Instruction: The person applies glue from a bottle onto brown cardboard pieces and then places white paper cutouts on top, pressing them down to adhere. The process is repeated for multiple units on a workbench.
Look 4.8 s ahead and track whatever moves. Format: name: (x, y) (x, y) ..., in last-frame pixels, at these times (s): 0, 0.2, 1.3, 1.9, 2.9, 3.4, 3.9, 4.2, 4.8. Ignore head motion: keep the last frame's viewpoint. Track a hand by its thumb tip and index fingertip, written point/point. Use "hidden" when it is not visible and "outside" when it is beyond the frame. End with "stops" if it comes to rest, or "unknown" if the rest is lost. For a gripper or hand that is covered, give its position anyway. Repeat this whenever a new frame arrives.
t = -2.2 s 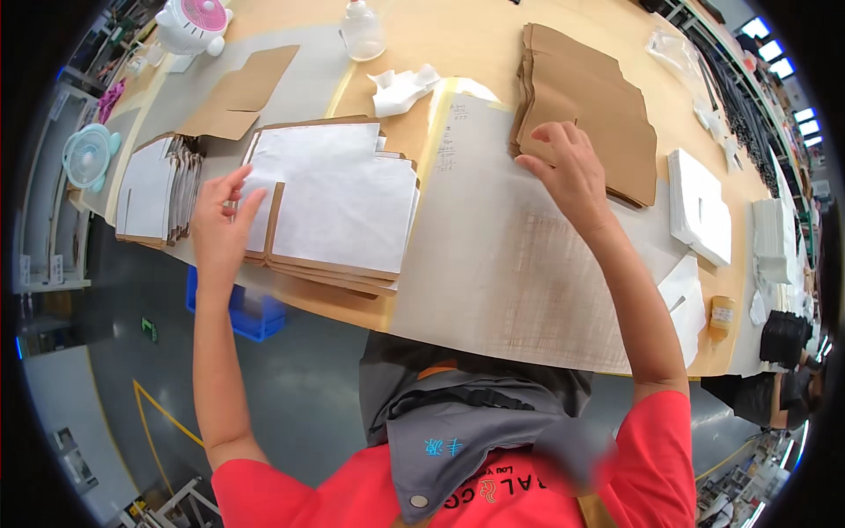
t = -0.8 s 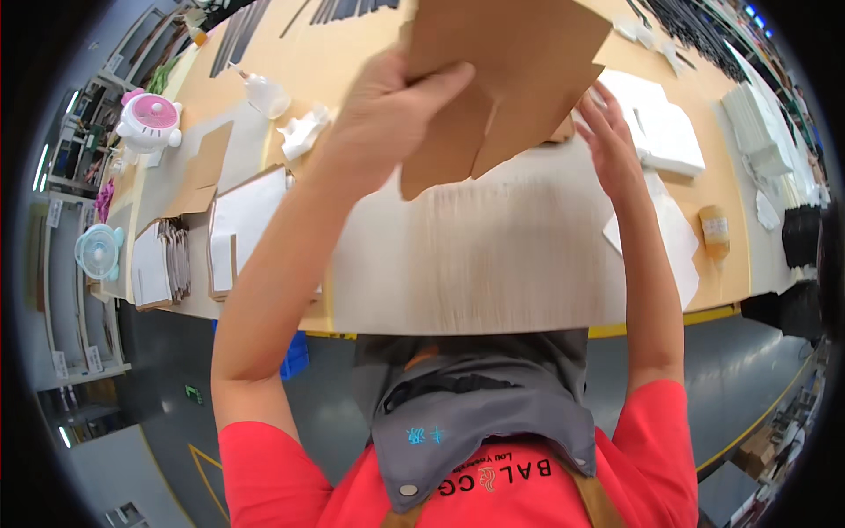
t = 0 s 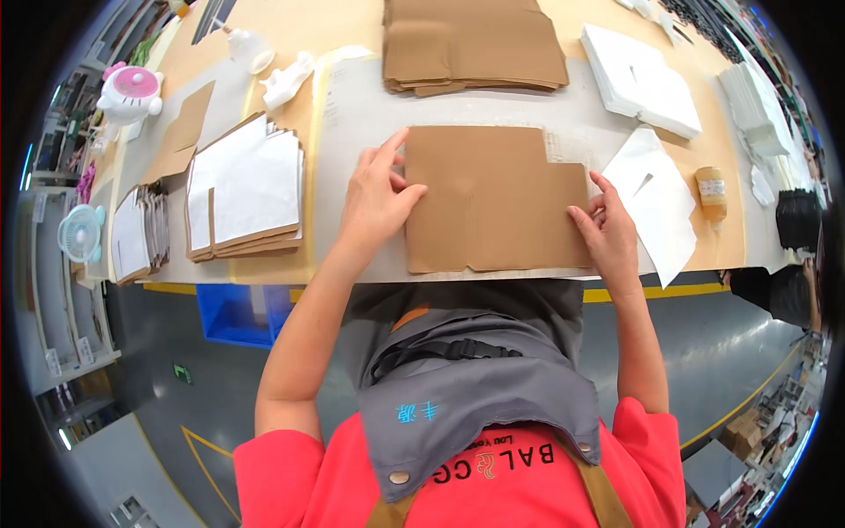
amber glue bottle: (712, 191) (712, 191) (661, 174) (553, 129) (501, 162) (567, 172) (614, 168) (624, 181) (649, 206)
left hand: (411, 187)/(400, 133) (439, 196)/(438, 143) (428, 228)/(424, 199) (434, 233)/(427, 202) (438, 235)/(429, 202) (431, 236)/(426, 204) (425, 234)/(422, 206) unknown
right hand: (574, 213)/(590, 178) (658, 181)/(683, 158) (692, 185)/(671, 157) (580, 155)/(597, 105) (495, 239)/(537, 135) (545, 242)/(603, 157) (598, 207)/(655, 158) (615, 219)/(662, 170) (637, 236)/(687, 195)

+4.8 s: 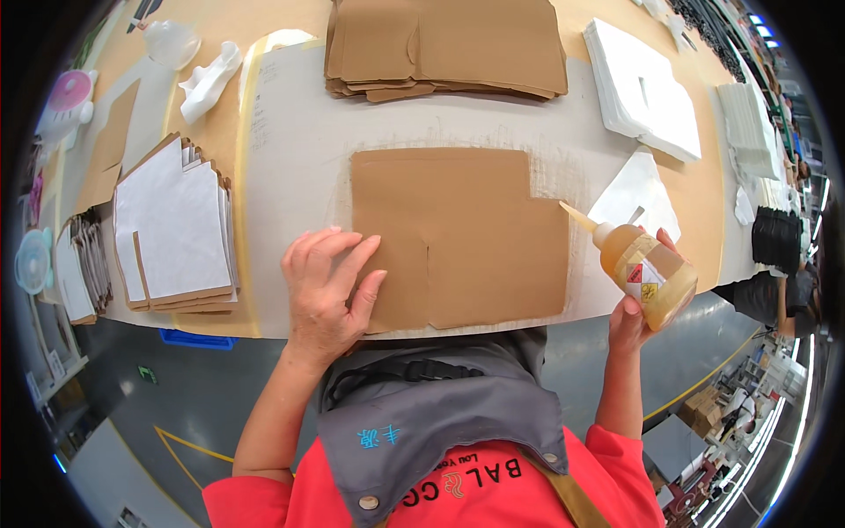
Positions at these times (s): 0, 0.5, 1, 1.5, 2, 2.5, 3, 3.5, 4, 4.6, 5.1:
amber glue bottle: (646, 273) (650, 300) (639, 346) (629, 343) (577, 336) (626, 291) (532, 294) (568, 279) (569, 315) (631, 282) (560, 246)
left hand: (373, 273)/(372, 243) (371, 269)/(371, 239) (372, 264)/(370, 235) (370, 263)/(372, 235) (378, 263)/(376, 234) (369, 262)/(371, 239) (370, 264)/(375, 245) (370, 267)/(376, 247) (365, 263)/(374, 245) (352, 259)/(367, 242) (357, 265)/(370, 246)
right hand: (626, 306)/(683, 250) (642, 332)/(685, 278) (633, 380)/(671, 322) (637, 375)/(652, 325) (588, 376)/(608, 304) (665, 332)/(646, 270) (487, 361)/(572, 237) (543, 332)/(602, 228) (551, 369)/(603, 267) (660, 323)/(645, 248) (565, 279)/(586, 200)

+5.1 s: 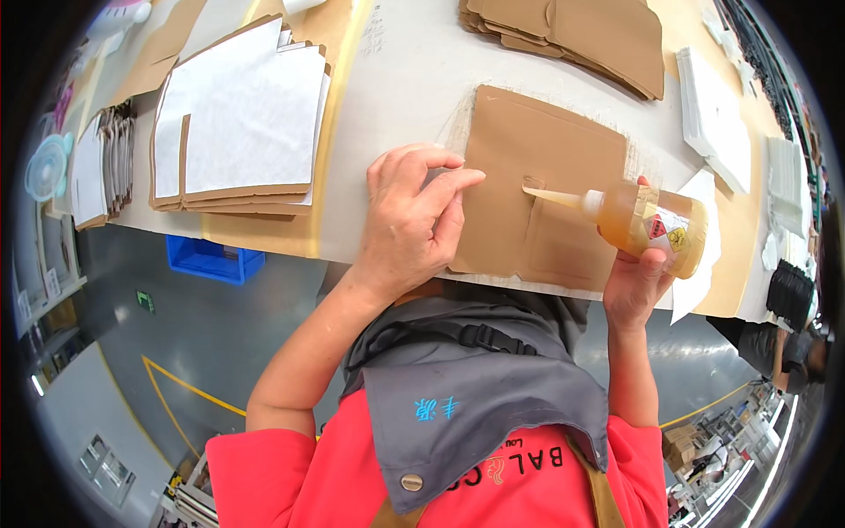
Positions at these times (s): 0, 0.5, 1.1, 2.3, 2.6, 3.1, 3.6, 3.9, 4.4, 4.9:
amber glue bottle: (648, 226) (636, 275) (593, 277) (615, 157) (606, 207) (594, 296) (764, 265) (738, 250) stops
white paper cutout: (700, 240) (700, 240) (700, 240) (700, 240) (700, 240) (700, 240) (700, 240) (700, 240) (706, 247) (735, 273)
left hand: (451, 198)/(474, 180) (449, 194)/(471, 178) (438, 186)/(469, 167) (426, 183)/(456, 162) (426, 178)/(457, 159) (424, 177)/(455, 159) (533, 249)/(578, 220) outside/(732, 506) (659, 289)/(676, 255) (702, 226)/(711, 193)
right hand: (656, 253)/(668, 194) (641, 309)/(657, 230) (596, 316)/(617, 228) (645, 171)/(631, 126) (631, 229)/(625, 162) (576, 371)/(625, 238) (774, 254)/(769, 247) (737, 216)/(761, 218) (705, 181)/(704, 179) (727, 234)/(728, 229)

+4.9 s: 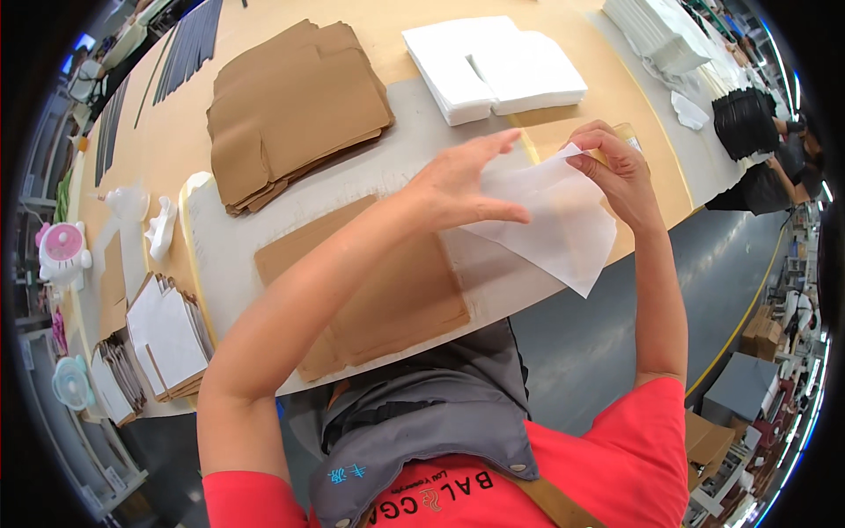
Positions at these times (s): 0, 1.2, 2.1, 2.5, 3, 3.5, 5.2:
white paper cutout: (548, 218) (355, 315) (351, 286) (355, 286) (355, 287) (351, 287) (344, 289)
left hand: (519, 189)/(516, 143) (272, 322)/(305, 293) (268, 282)/(314, 265) (274, 283)/(319, 269) (276, 283)/(321, 274) (278, 280)/(323, 278) (257, 318)/(289, 306)
right hand: (571, 161)/(570, 155) (445, 316)/(440, 289) (435, 276)/(441, 252) (435, 277)/(441, 253) (436, 279)/(440, 255) (439, 277)/(442, 250) (433, 274)/(439, 250)

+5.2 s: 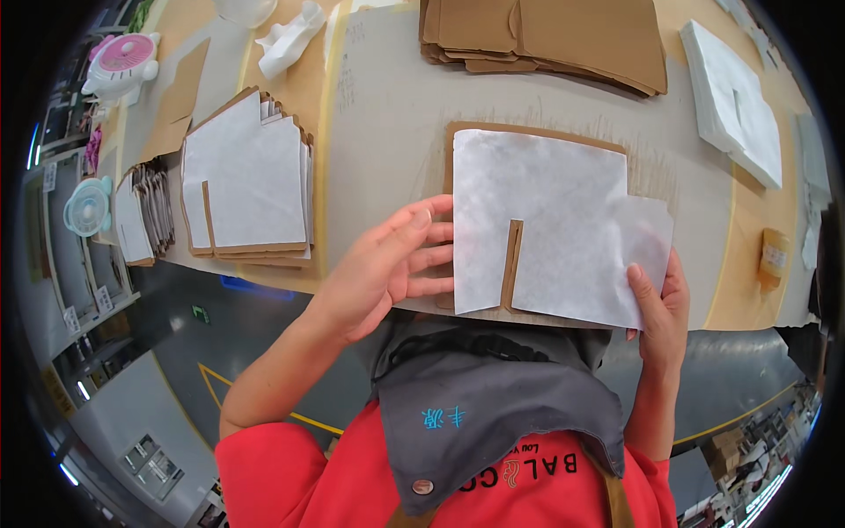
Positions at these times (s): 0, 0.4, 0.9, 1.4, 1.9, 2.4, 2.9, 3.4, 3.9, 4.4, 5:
left hand: (426, 209)/(453, 204) (438, 238)/(468, 194) (442, 188)/(492, 158) (555, 212)/(582, 188) (582, 232)/(613, 212) (596, 239)/(623, 216) (589, 297)/(625, 296) (442, 265)/(494, 255) (434, 275)/(476, 267) (520, 195)/(525, 139) (494, 255)/(496, 183)
right hand: (635, 263)/(636, 236) (633, 261)/(638, 235) (632, 261)/(640, 232) (626, 264)/(637, 233) (633, 271)/(651, 236) (636, 283)/(660, 247) (664, 302)/(686, 272) (573, 321)/(581, 295) (560, 310)/(558, 287) (507, 229)/(533, 152) (575, 258)/(628, 180)

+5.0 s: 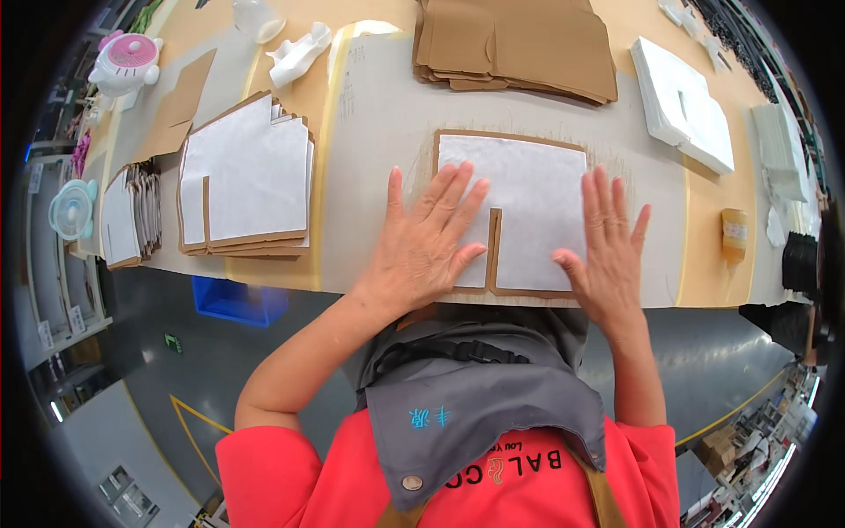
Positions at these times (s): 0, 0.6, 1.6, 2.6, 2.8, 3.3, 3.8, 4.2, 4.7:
brown notched cardboard piece: (523, 214) (523, 214) (524, 206) (545, 199) (470, 160) (242, 179) stops
white paper cutout: (526, 214) (526, 214) (526, 205) (547, 198) (472, 163) (244, 179) stops
left hand: (479, 248)/(480, 182) (540, 295)/(549, 223) (592, 369)/(621, 317) (448, 232)/(436, 183) (360, 234)/(348, 172) (182, 199)/(165, 178) (224, 176)/(220, 153) (250, 157)/(249, 132) (276, 151)/(279, 125)
right hand: (552, 245)/(592, 174) (616, 247)/(645, 198) (565, 156)/(579, 133) (639, 171)/(644, 156) (595, 134)/(591, 115) (336, 68)/(351, 54) (454, 73)/(462, 54) (447, 68)/(462, 53) (448, 58)/(466, 53)

